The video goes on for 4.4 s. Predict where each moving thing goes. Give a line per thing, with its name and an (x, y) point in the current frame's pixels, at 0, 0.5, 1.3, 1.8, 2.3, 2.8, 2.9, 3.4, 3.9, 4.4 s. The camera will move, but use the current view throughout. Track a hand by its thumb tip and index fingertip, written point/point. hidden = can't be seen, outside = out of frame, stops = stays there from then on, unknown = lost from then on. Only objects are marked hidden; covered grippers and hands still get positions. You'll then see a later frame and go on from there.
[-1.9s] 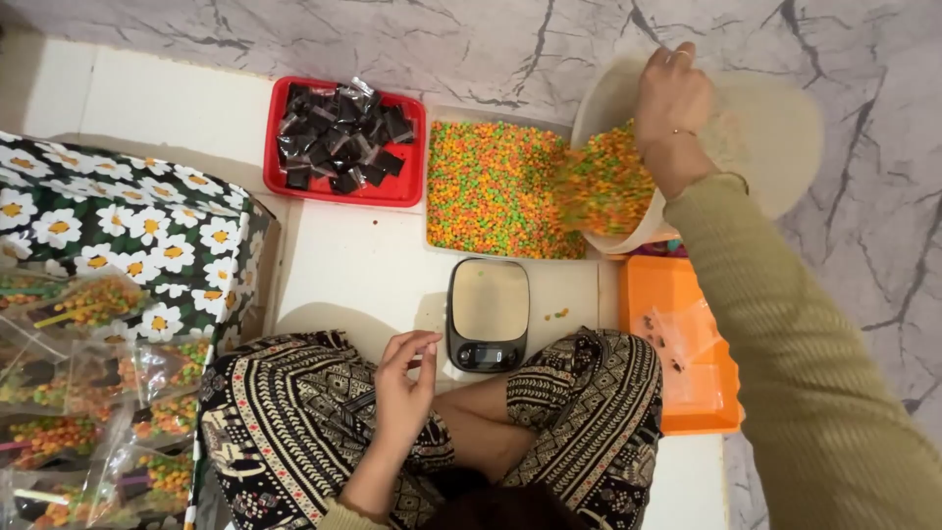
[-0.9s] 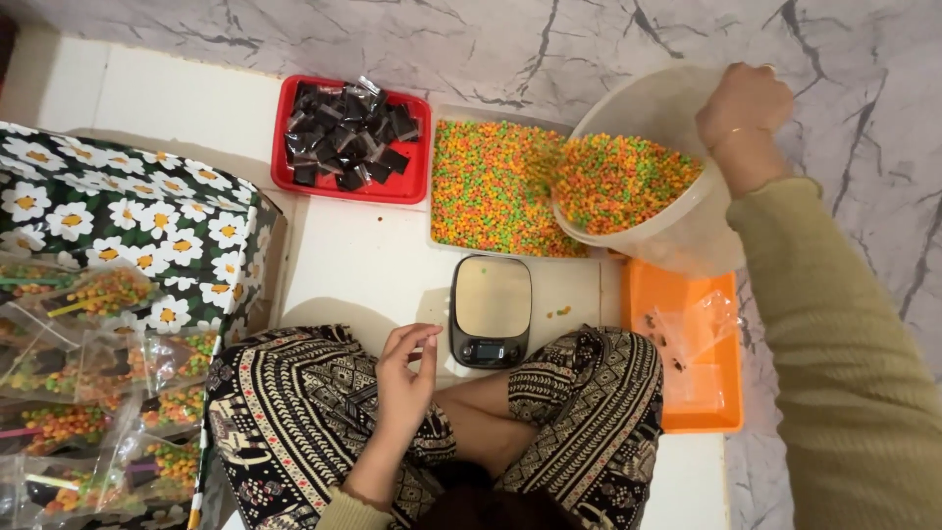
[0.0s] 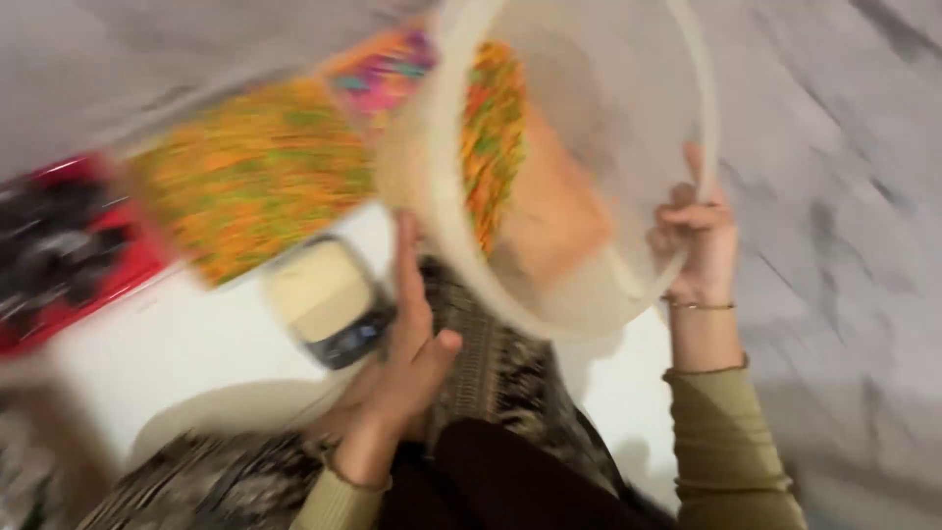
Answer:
translucent plastic bucket: (559, 162) (704, 329) (683, 340) stops
metal spoon: hidden hidden hidden hidden hidden hidden hidden (296, 174) (293, 116) (329, 166)
left hand: (456, 338)/(408, 222) (687, 377)/(642, 290) (489, 324)/(473, 291) (290, 381)/(277, 359) (293, 365)/(287, 348) (298, 369)/(290, 350) stops
right hand: (663, 218)/(687, 146) (798, 403)/(828, 359) (678, 303)/(691, 263) (330, 239)/(349, 226) (341, 201)/(328, 194) (326, 192)/(323, 186) (324, 188)/(320, 183) (303, 163)/(277, 137) (308, 107)/(309, 102) (353, 151)/(355, 147)

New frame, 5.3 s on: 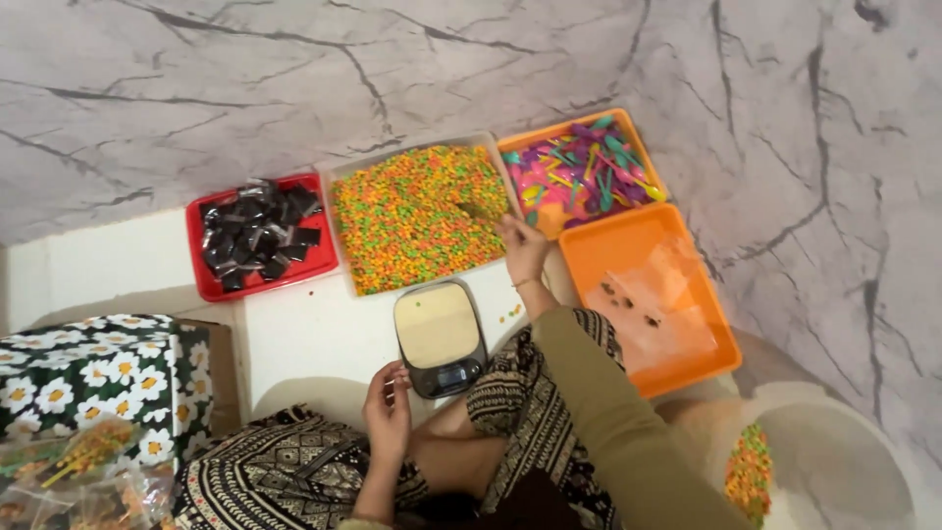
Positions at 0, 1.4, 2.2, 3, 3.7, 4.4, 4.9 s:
metal spoon: (486, 218) (491, 238) stops
small clear plastic bag: hidden hidden hidden (635, 273) (563, 352) (533, 387) (546, 365)
left hand: (402, 381)/(400, 364) (409, 388)/(412, 369) (411, 430)/(415, 413) (417, 399)/(422, 384) (525, 367)/(530, 360) (546, 417)/(551, 401) (528, 394)/(525, 395)
right hand: (506, 228)/(504, 217) (703, 442)/(698, 427) (601, 353)/(593, 349) (664, 262)/(661, 270) (599, 324)/(601, 295) (555, 404)/(550, 392) (557, 385)/(559, 380)

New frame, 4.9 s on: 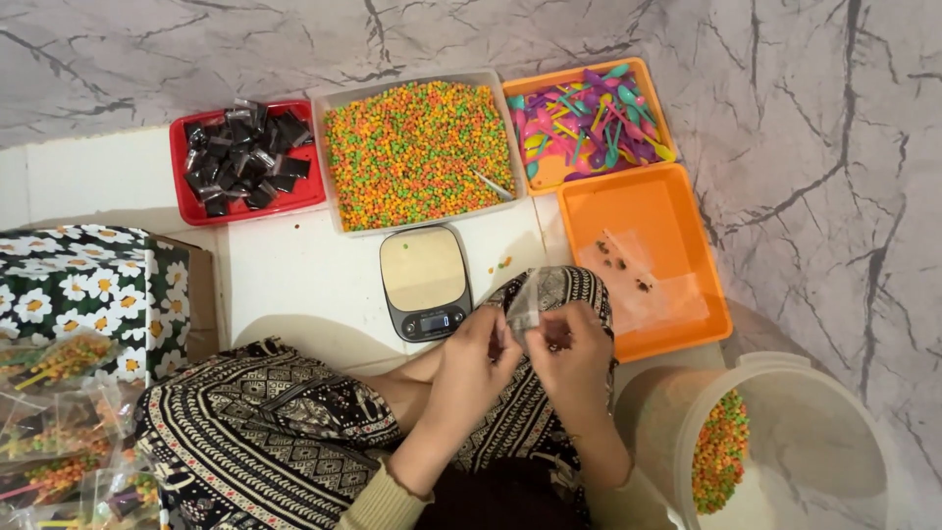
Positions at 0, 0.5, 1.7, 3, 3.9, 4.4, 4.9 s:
small clear plastic bag: (530, 303) (527, 332) (456, 244) (413, 318) (441, 322) (430, 244) (361, 181)
left hand: (509, 331)/(505, 331) (536, 383)/(540, 281) (488, 260)/(459, 201) (478, 376)/(397, 285) (452, 361)/(444, 290) (444, 270)/(431, 222) (386, 200)/(355, 149)
right hand: (541, 326)/(543, 320) (534, 334)/(529, 322) (590, 153)/(590, 159) (427, 324)/(437, 321) (452, 315)/(473, 314) (440, 259)/(448, 217) (478, 197)/(488, 201)

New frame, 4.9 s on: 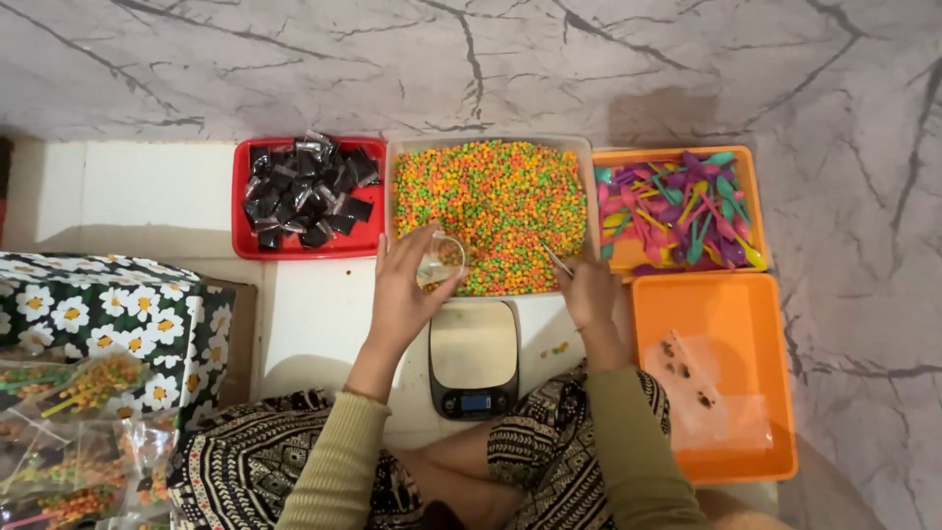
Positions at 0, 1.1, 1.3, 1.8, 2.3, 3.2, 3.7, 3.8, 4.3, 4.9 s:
metal spoon: (556, 259) (518, 187) (497, 197) (526, 230) (548, 193) (545, 229) (526, 195) (509, 207) (550, 247) (528, 282)
small clear plastic bag: (440, 259) (457, 224) (455, 219) (437, 224) (462, 221) (443, 223) (465, 225) (471, 221) (451, 250) (439, 426)
left hand: (462, 280)/(440, 226) (475, 228)/(451, 190) (476, 236)/(444, 191) (457, 236)/(428, 196) (479, 242)/(450, 193) (469, 233)/(433, 194) (486, 234)/(455, 193) (492, 235)/(462, 196) (475, 261)/(452, 233) (372, 434)/(418, 382)
right hand: (549, 269)/(559, 273) (554, 157)/(539, 179) (513, 202)/(510, 197) (549, 218)/(537, 226) (598, 171)/(581, 183) (578, 217)/(564, 225) (561, 177)/(546, 191) (524, 198)/(519, 202) (559, 262)/(589, 246) (456, 484)/(456, 478)

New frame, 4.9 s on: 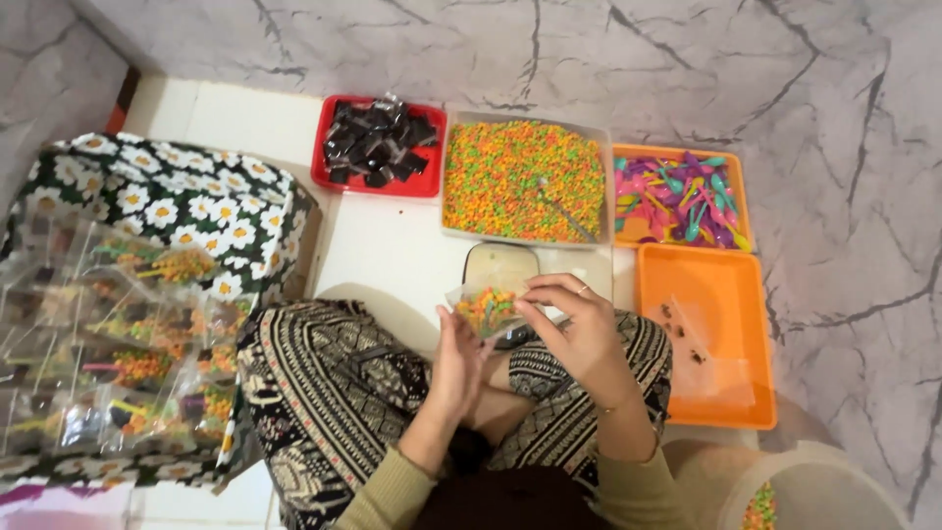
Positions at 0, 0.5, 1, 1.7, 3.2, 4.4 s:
small clear plastic bag: (486, 309) (493, 330) (484, 336) (519, 272) (514, 278) (383, 239)
small teal plastic spoon: (489, 318) (498, 333) (489, 349) (522, 276) (510, 284) hidden
left hand: (435, 299)/(464, 288) (451, 318)/(470, 299) (438, 322)/(473, 310) (454, 316)/(455, 309) (450, 325)/(450, 318) (367, 231)/(334, 185)
right hand: (519, 302)/(517, 304) (520, 347)/(532, 317) (514, 341)/(517, 334) (552, 282)/(558, 279) (559, 283)/(564, 274) (419, 169)/(420, 158)

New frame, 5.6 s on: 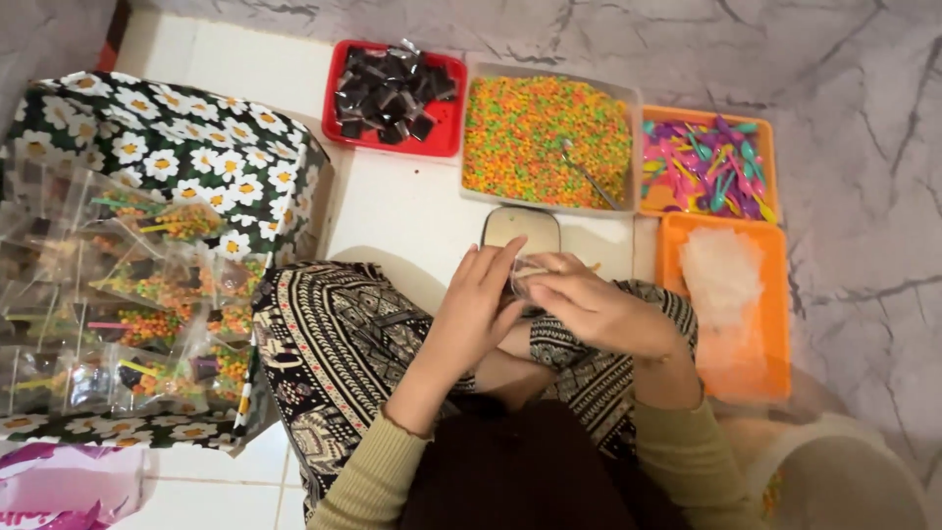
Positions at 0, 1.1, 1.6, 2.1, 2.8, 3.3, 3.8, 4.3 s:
small clear plastic bag: (525, 280) (596, 375) (586, 393) (579, 401) (545, 414) (530, 390) (78, 270) hidden
small teal plastic spoon: hidden hidden (599, 416) (598, 425) (564, 419) (534, 396) hidden hidden
empty clear plastic bag: hidden hidden hidden (715, 227) (715, 227) (666, 176) (647, 155) (637, 144)
left hand: (524, 305)/(523, 237) (639, 387)/(647, 386) (637, 417)/(637, 400) (633, 413)/(644, 394) (591, 391)/(601, 382) (534, 370)/(541, 361) (130, 228)/(123, 227) (138, 235)/(121, 236)
right hand: (535, 289)/(510, 298) (660, 399)/(660, 385) (655, 424)/(669, 406) (645, 421)/(659, 406) (616, 400)/(621, 392) (571, 376)/(577, 355) (610, 220)/(608, 211) (661, 156)/(659, 153)

